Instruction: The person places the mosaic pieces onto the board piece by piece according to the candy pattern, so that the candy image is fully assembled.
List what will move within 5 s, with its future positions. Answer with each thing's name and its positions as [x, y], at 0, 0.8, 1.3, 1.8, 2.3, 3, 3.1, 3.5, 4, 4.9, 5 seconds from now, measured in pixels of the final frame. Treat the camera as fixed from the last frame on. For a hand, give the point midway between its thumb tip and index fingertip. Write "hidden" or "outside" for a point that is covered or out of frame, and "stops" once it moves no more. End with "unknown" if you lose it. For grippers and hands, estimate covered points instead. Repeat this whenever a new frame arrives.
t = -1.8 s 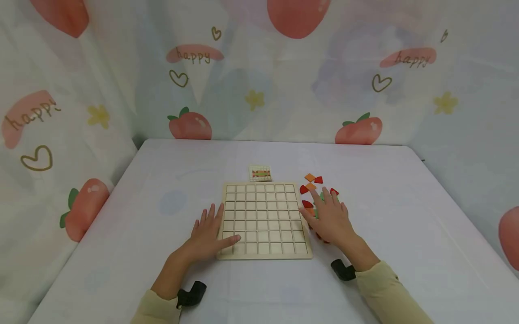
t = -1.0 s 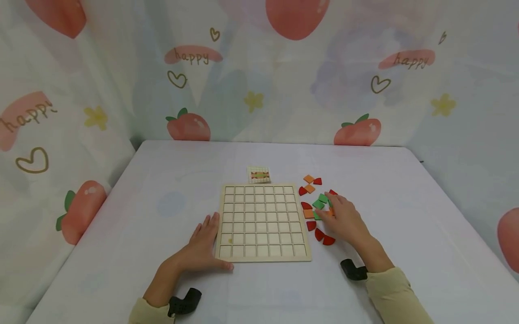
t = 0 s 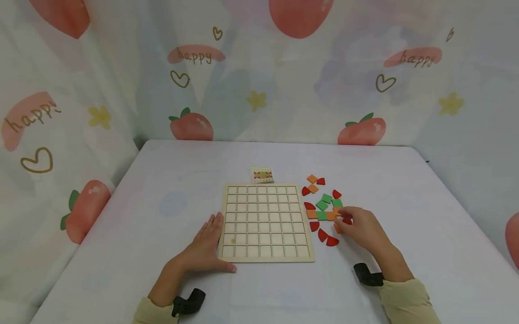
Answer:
orange square tile: [337, 229] [337, 229] [339, 227] [339, 226] [336, 222] [325, 218] [320, 218] [313, 216] [305, 216] [297, 217] [297, 217]
right hand: [344, 217] [347, 228] [346, 228] [345, 228] [341, 223] [328, 219] [326, 220] [320, 218] [310, 218] [304, 220] [304, 220]

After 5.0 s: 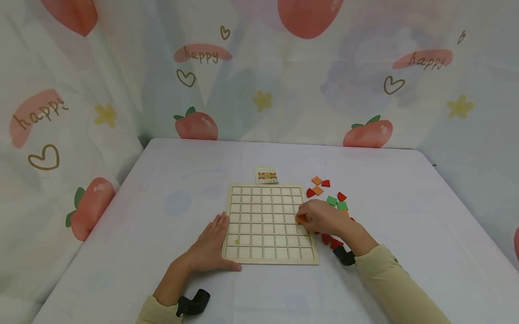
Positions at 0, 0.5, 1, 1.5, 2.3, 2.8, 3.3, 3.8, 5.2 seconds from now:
right hand: [308, 223] [309, 225] [306, 222] [308, 217] [318, 201] [321, 198] [324, 193] [331, 187] [333, 185]

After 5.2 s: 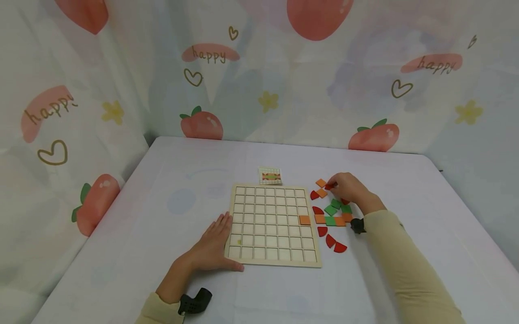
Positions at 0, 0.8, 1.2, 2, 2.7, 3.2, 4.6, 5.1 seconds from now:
red quarter-circle tile: [330, 186] [324, 191] [320, 193] [309, 202] [304, 208] stops
right hand: [337, 188] [332, 193] [327, 196] [317, 206] [313, 211] stops

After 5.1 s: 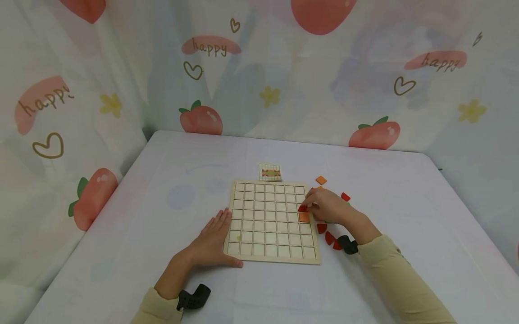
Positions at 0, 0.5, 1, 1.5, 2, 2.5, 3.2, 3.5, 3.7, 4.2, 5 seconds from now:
red quarter-circle tile: [345, 196] [345, 196] [345, 196] [345, 196] [345, 196] [346, 195] [347, 195] [347, 195] [347, 195] [342, 196] [329, 204]
right hand: [314, 208] [321, 204] [330, 199] [337, 198] [344, 196] [349, 198] [349, 199] [350, 199] [350, 199] [346, 199] [334, 206]

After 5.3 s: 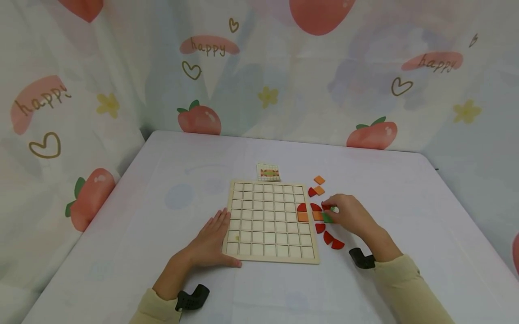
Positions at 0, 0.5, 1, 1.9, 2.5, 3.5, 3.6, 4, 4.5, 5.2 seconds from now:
red quarter-circle tile: [326, 206] [319, 213] [316, 217] [307, 227] stops
right hand: [331, 210] [324, 217] [322, 220] [314, 230] [312, 232] [312, 232] [312, 232] [313, 231] [313, 232] [314, 224]

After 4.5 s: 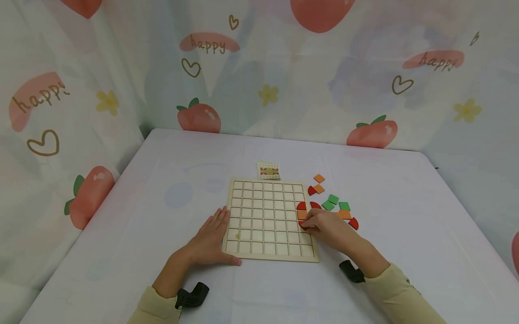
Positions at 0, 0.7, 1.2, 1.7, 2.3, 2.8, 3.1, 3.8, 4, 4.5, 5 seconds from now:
green square tile: [328, 205] hidden hidden hidden [328, 205] [330, 204] [331, 205] [326, 204] [323, 205] [320, 204] [314, 206]
right hand: [313, 231] [314, 222] [320, 210] [324, 208] [331, 206] [333, 207] [333, 207] [329, 207] [327, 207] [323, 207] [318, 209]

